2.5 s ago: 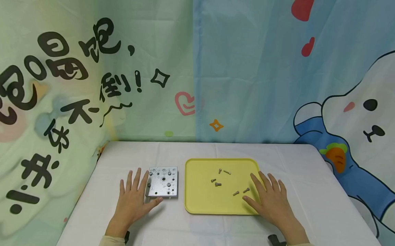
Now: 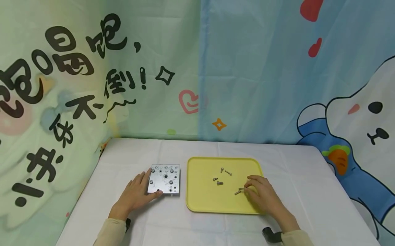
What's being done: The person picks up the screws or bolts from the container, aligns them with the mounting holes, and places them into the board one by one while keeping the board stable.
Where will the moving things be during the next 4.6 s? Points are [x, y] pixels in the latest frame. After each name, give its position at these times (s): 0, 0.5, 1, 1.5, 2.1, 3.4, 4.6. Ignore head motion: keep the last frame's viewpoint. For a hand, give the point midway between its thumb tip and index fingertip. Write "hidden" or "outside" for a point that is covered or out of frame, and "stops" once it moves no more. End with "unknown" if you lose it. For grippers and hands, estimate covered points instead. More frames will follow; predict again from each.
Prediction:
medium silver bolt: [242, 189] [227, 185] [209, 181] [191, 181] [174, 187] [171, 188] [171, 189]
right hand: [254, 184] [241, 181] [223, 178] [206, 176] [190, 181] [186, 181] [247, 182]

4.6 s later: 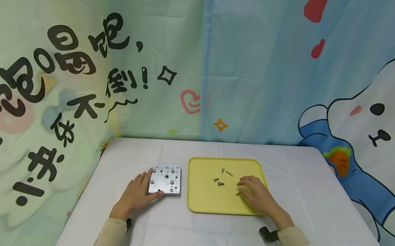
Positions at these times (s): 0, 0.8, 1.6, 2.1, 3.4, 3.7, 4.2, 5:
slim silver bolt: [239, 193] [239, 193] [224, 186] [208, 180] [178, 183] stops
right hand: [248, 183] [250, 188] [237, 181] [221, 177] [191, 180] stops

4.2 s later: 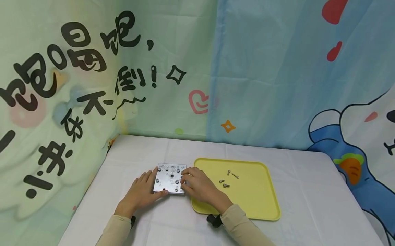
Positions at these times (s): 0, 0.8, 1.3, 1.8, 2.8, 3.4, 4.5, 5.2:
long thin silver bolt: [235, 176] [235, 176] [235, 176] [235, 176] [235, 176] [217, 171] [184, 176] [182, 176]
right hand: [196, 180] [195, 181] [213, 176] [242, 170] [249, 174] [232, 170] [202, 171] [197, 170]

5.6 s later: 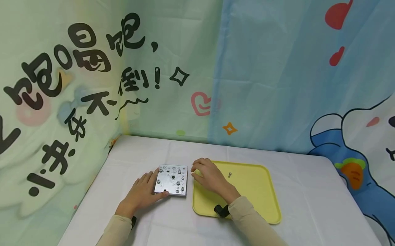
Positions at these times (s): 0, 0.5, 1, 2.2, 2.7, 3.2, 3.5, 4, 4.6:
small short silver screw: [230, 174] [230, 175] [230, 175] [219, 174] [202, 169] [187, 168] [185, 168] stops
right hand: [206, 170] [232, 172] [241, 171] [233, 171] [216, 166] [202, 165] [199, 164] [198, 164] [219, 165]

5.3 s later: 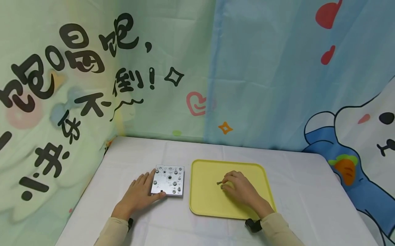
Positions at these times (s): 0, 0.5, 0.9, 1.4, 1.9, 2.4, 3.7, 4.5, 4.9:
thick short silver bolt: [223, 187] [223, 186] [223, 186] [218, 183] [194, 174] [173, 172] [169, 177] stops
right hand: [234, 182] [233, 183] [233, 183] [228, 181] [206, 172] [187, 169] [210, 169] [228, 178] [228, 179]

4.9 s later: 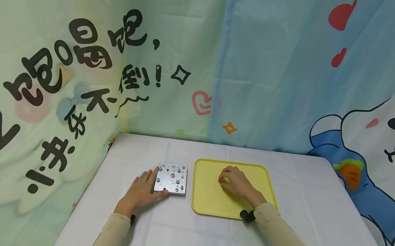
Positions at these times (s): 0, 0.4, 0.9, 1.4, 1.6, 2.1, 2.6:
short silver screw: [220, 182] [219, 179] [207, 173] [184, 167] [174, 167] [167, 167] [168, 167]
right hand: [231, 179] [231, 177] [219, 170] [197, 164] [188, 163] [181, 163] [182, 163]

